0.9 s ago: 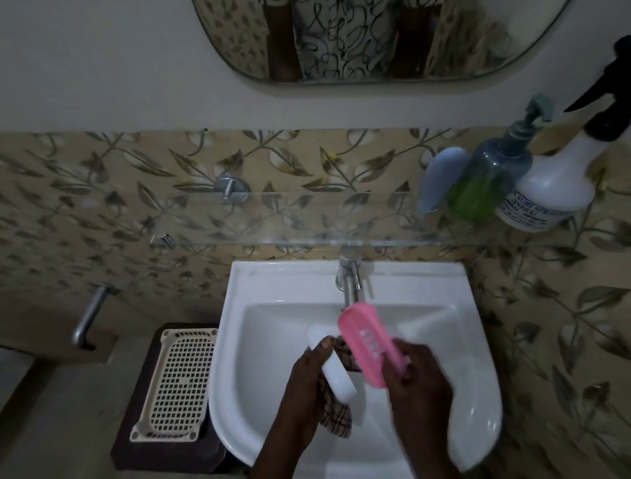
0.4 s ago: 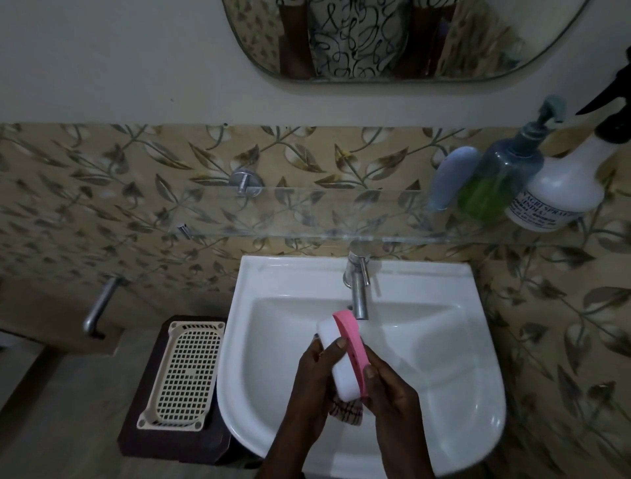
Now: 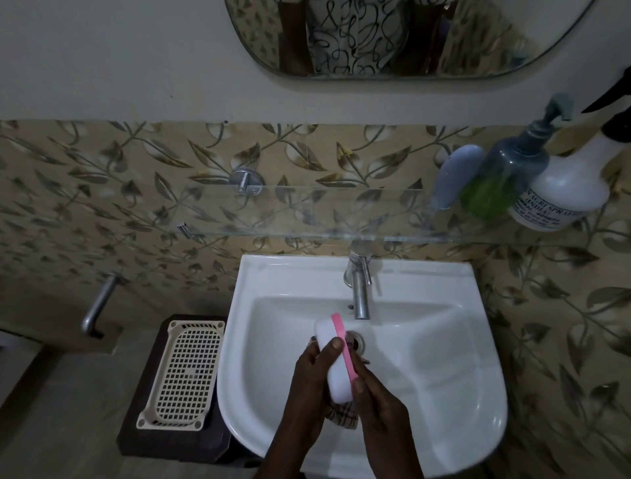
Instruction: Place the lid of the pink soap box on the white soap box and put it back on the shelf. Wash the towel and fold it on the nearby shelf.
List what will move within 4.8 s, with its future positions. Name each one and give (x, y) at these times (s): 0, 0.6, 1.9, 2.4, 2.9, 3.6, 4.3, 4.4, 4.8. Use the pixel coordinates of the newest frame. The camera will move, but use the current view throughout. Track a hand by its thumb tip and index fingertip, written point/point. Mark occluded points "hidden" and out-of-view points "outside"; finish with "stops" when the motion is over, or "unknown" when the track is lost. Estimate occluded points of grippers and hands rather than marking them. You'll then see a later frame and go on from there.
pink soap box half: (345, 348) (344, 336) (349, 352) (328, 349) (335, 299) (348, 206) (345, 219) stops
white soap box half with patterned label: (333, 362) (332, 344) (329, 325) (314, 320) (332, 306) (352, 174) (348, 193) stops
pink and brown plaid towel: (341, 413) (345, 397) (325, 381) (416, 286) (393, 273) (406, 279) (406, 279) (406, 279) (391, 273)
left hand: (347, 343)/(352, 343) (339, 323)/(359, 337) (320, 323)/(330, 319) (305, 326)/(314, 317) (325, 311)/(325, 301) (308, 195)/(293, 173) (298, 201)/(287, 199) (274, 227)/(272, 223) (333, 359)/(337, 341)
right hand: (348, 381)/(348, 351) (355, 363)/(352, 339) (321, 377)/(326, 346) (423, 282)/(415, 273) (413, 280)/(406, 257) (361, 214)/(369, 158) (386, 219)/(392, 176) (429, 242)/(428, 232) (407, 274)/(406, 257)

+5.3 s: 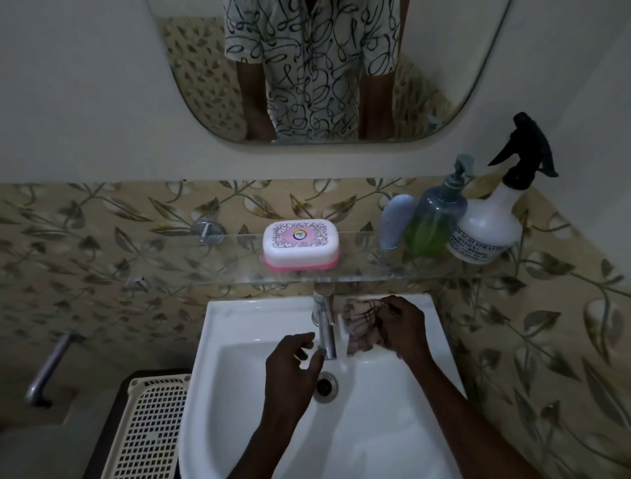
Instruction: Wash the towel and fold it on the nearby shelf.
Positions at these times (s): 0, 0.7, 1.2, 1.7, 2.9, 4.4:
pink and brown plaid towel: (365, 325) (324, 369) (298, 366) (304, 350) (297, 378) (107, 430)
left hand: (323, 350)/(314, 334) (290, 321)/(306, 329) (276, 308)/(303, 321) (262, 311)/(246, 317) (244, 355)/(254, 347) (81, 478)/(87, 454)
right hand: (383, 309)/(378, 308) (334, 324)/(323, 318) (320, 321)/(318, 326) (369, 338)/(353, 319) (360, 359)/(353, 320) (154, 382)/(138, 371)

